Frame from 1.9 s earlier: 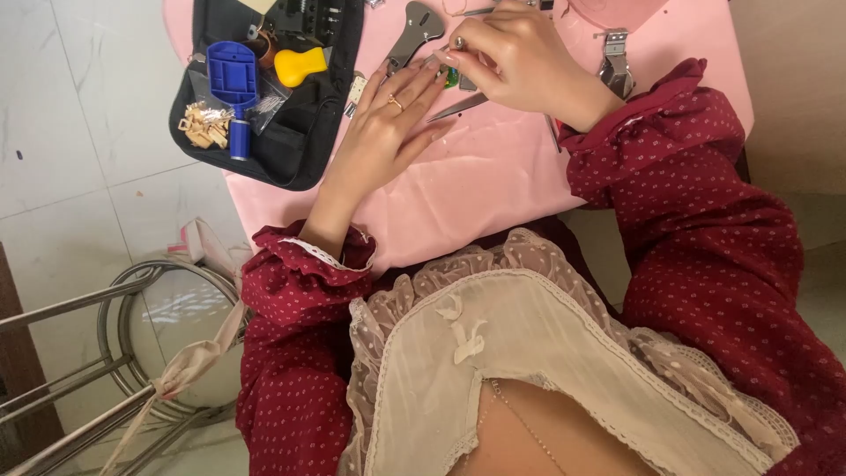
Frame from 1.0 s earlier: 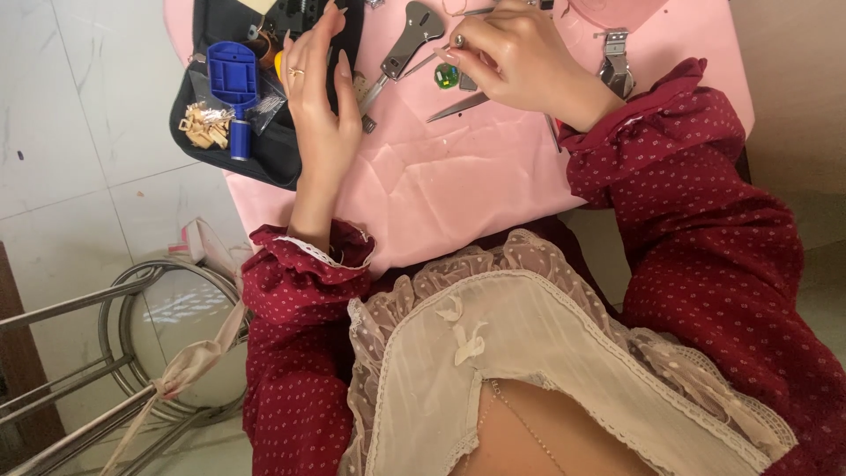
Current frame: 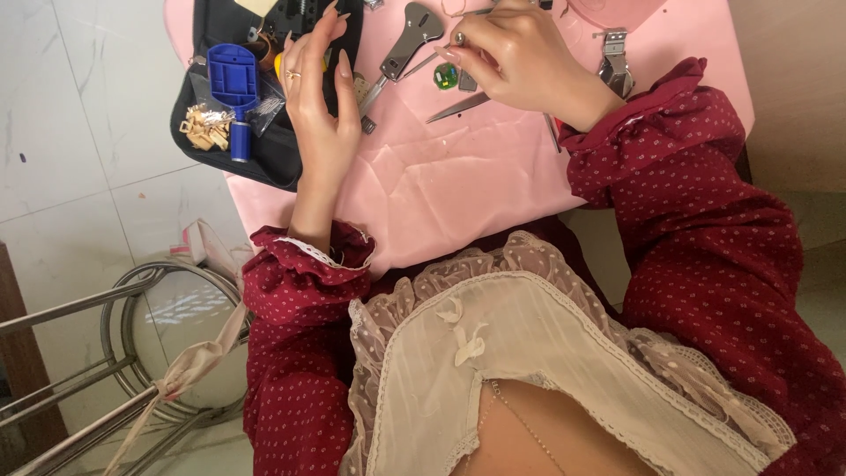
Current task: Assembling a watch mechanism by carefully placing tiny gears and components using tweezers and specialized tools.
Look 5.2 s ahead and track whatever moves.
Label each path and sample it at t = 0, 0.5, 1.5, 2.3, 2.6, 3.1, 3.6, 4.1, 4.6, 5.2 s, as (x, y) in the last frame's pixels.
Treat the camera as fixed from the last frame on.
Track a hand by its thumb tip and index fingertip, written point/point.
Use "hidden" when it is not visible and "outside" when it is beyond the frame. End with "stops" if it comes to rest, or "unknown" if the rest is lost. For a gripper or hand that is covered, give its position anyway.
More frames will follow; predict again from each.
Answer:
left hand: (337, 63)/(333, 13) (349, 63)/(337, 17) (361, 68)/(357, 27) (375, 74)/(372, 35) stops
right hand: (443, 47)/(456, 49) (444, 45)/(472, 53) (439, 58)/(455, 56) stops

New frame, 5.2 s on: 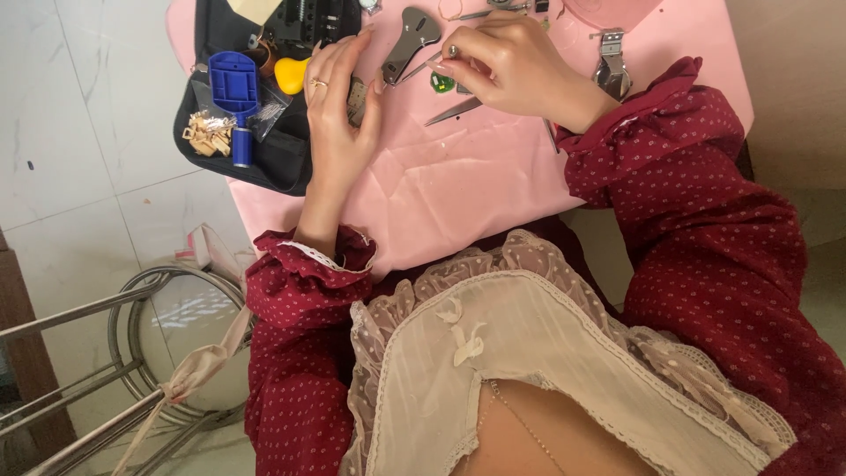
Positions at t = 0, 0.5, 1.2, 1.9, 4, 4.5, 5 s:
left hand: (373, 78)/(369, 40) (373, 78)/(372, 41) (373, 78)/(368, 40) (372, 77)/(368, 40) (434, 93)/(453, 46) (420, 105)/(448, 43) (417, 107)/(424, 37)

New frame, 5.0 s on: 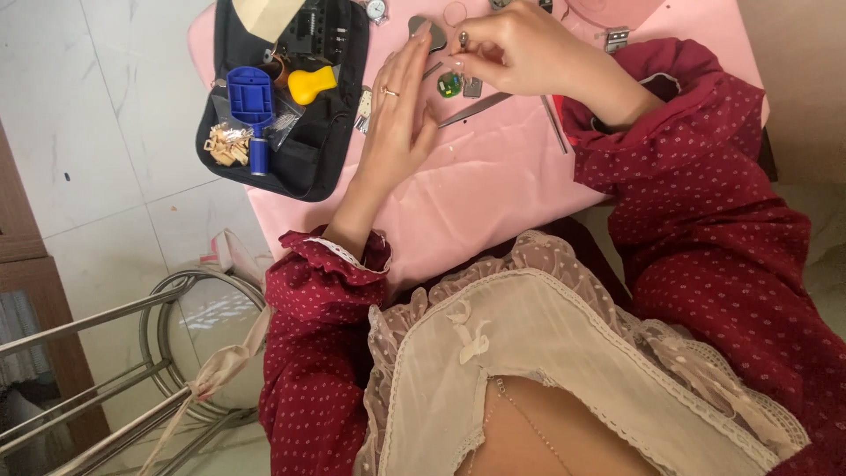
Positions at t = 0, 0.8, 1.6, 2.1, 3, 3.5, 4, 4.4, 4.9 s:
right hand: (455, 60)/(470, 63) (454, 62)/(463, 66) (454, 73)/(464, 76) (455, 69)/(464, 72) (455, 70)/(460, 71) stops

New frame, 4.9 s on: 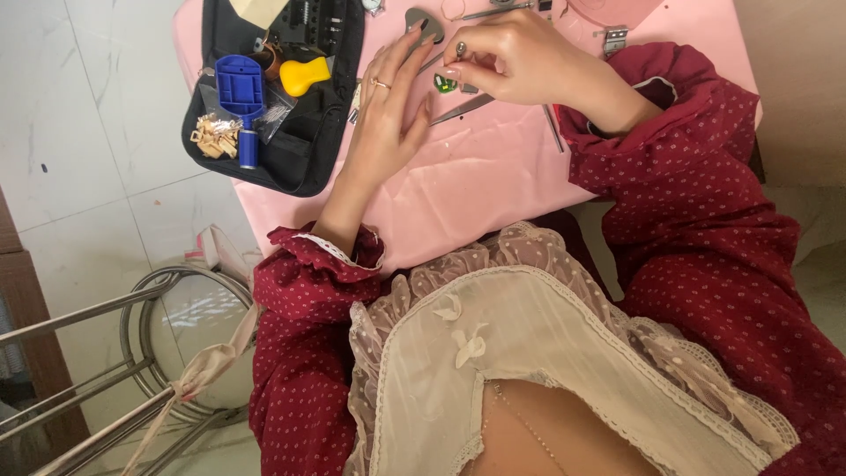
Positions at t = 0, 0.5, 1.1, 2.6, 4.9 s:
left hand: (427, 95)/(430, 45) (428, 96)/(430, 47) (429, 94)/(432, 46) (308, 332)/(309, 318) unknown

